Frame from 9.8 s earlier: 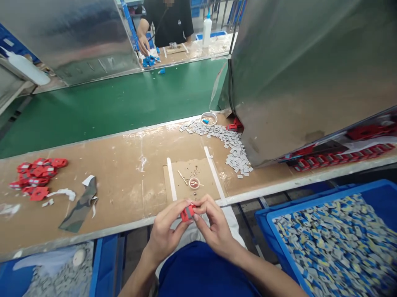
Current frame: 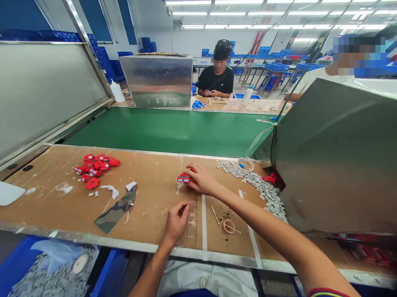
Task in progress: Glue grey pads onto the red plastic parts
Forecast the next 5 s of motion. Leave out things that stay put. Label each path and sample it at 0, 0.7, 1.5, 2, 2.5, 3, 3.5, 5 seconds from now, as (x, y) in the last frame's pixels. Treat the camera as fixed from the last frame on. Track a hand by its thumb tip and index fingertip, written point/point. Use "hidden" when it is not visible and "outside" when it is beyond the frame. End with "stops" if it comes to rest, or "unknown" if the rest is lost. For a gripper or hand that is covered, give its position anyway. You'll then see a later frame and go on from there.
bunch of red plastic parts: (184, 177) (199, 177) stops
thin wooden glue stick: (232, 229) (232, 229) (233, 225) (235, 222) (237, 224) (228, 233) (224, 233) (234, 228)
left hand: (189, 205)/(191, 205) (222, 241)/(217, 229) (222, 241)/(220, 232) (221, 241)/(220, 232) (219, 239)/(218, 232) (221, 239)/(220, 234) (220, 239)/(220, 234) (215, 238)/(221, 226)
right hand: (187, 182)/(182, 175) (247, 235)/(247, 217) (235, 224)/(232, 224) (239, 222)/(238, 225) (246, 223)/(246, 229) (236, 234)/(239, 243) (231, 234)/(233, 241) (276, 239)/(269, 236)

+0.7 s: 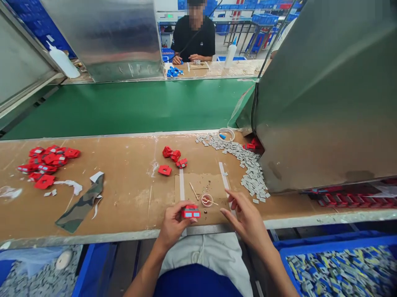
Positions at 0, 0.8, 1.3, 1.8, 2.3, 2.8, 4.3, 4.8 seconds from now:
thin wooden glue stick: (210, 201) (209, 200) (212, 197) (214, 198) (203, 210) (199, 210) (211, 202) (211, 202)
right hand: (223, 208)/(223, 190) (211, 200)/(208, 200) (215, 196)/(214, 200) (222, 196)/(223, 202) (210, 210)/(213, 218) (205, 211)/(207, 218) (252, 205)/(246, 203) (240, 206)/(236, 201)

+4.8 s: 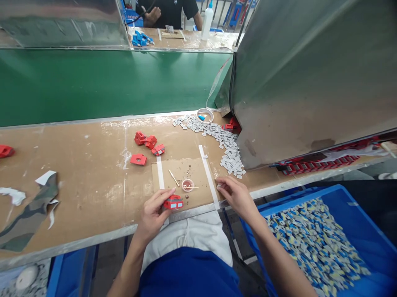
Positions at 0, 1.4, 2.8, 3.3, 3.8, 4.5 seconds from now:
red plastic part: (173, 203) (174, 212) (179, 219) (179, 217) (182, 209) (179, 208)
small grey pad: (218, 182) (179, 207) (182, 217) (179, 220) (183, 209) (179, 212)
left hand: (174, 205)/(176, 189) (177, 217)/(178, 201) (180, 219)/(187, 211) (176, 217)/(181, 210) (174, 215)/(176, 214) (176, 218)/(178, 201)
right hand: (220, 186)/(216, 182) (182, 207)/(182, 212) (180, 219)/(188, 223) (183, 222)/(179, 211) (179, 217)/(180, 207) (182, 216)/(182, 206)

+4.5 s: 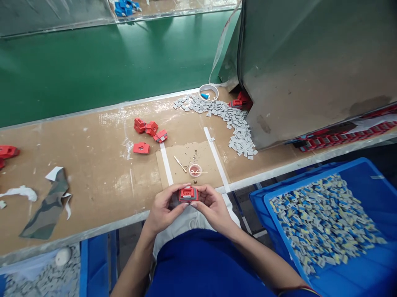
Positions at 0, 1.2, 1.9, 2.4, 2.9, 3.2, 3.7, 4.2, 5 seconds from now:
red plastic part: (188, 195) (192, 200) (307, 147) hidden hidden hidden hidden hidden hidden
red plastic part: (141, 148) (141, 148) (141, 148) (144, 147) (161, 177) (164, 176) (164, 190) (170, 187) (178, 195)
thin wooden glue stick: (199, 172) (199, 172) (199, 172) (199, 172) (199, 172) (196, 173) (200, 167) (202, 175) (183, 190)
left hand: (186, 205)/(186, 187) (192, 209)/(197, 195) unknown
right hand: (191, 202)/(191, 192) (197, 203)/(197, 208) (305, 147)/(300, 148) (306, 158)/(301, 158) (226, 173)/(223, 165) (200, 175)/(195, 174) (203, 167)/(204, 171) (210, 172)/(212, 178) (190, 190)/(191, 196)

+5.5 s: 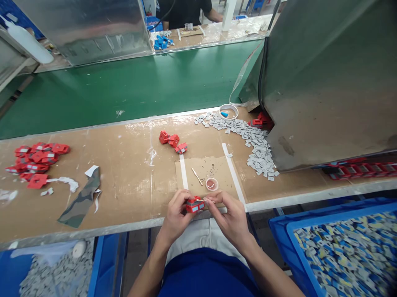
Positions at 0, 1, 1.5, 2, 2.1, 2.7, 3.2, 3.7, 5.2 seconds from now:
red plastic part: (195, 205) (192, 204) (191, 203) (194, 206) (194, 207) (194, 207) (195, 211) (194, 217) (196, 217)
thin wooden glue stick: (202, 200) (216, 187) stops
small grey pad: hidden hidden hidden (239, 194) (236, 196) (236, 189) (232, 187) (201, 212) (202, 212)
left hand: (199, 207)/(194, 204) (197, 207)/(194, 200) (196, 206)/(192, 198) (194, 208)/(197, 198) (193, 209)/(197, 199) (194, 211)/(197, 199) (198, 217)/(198, 202) stops
right hand: (206, 199)/(207, 207) (253, 166)/(246, 162) (246, 164)/(244, 167) (238, 193)/(236, 193) (237, 196)/(236, 196) (239, 190)/(237, 192) (237, 191)/(232, 194) (203, 209)/(201, 213) (204, 209)/(204, 216)

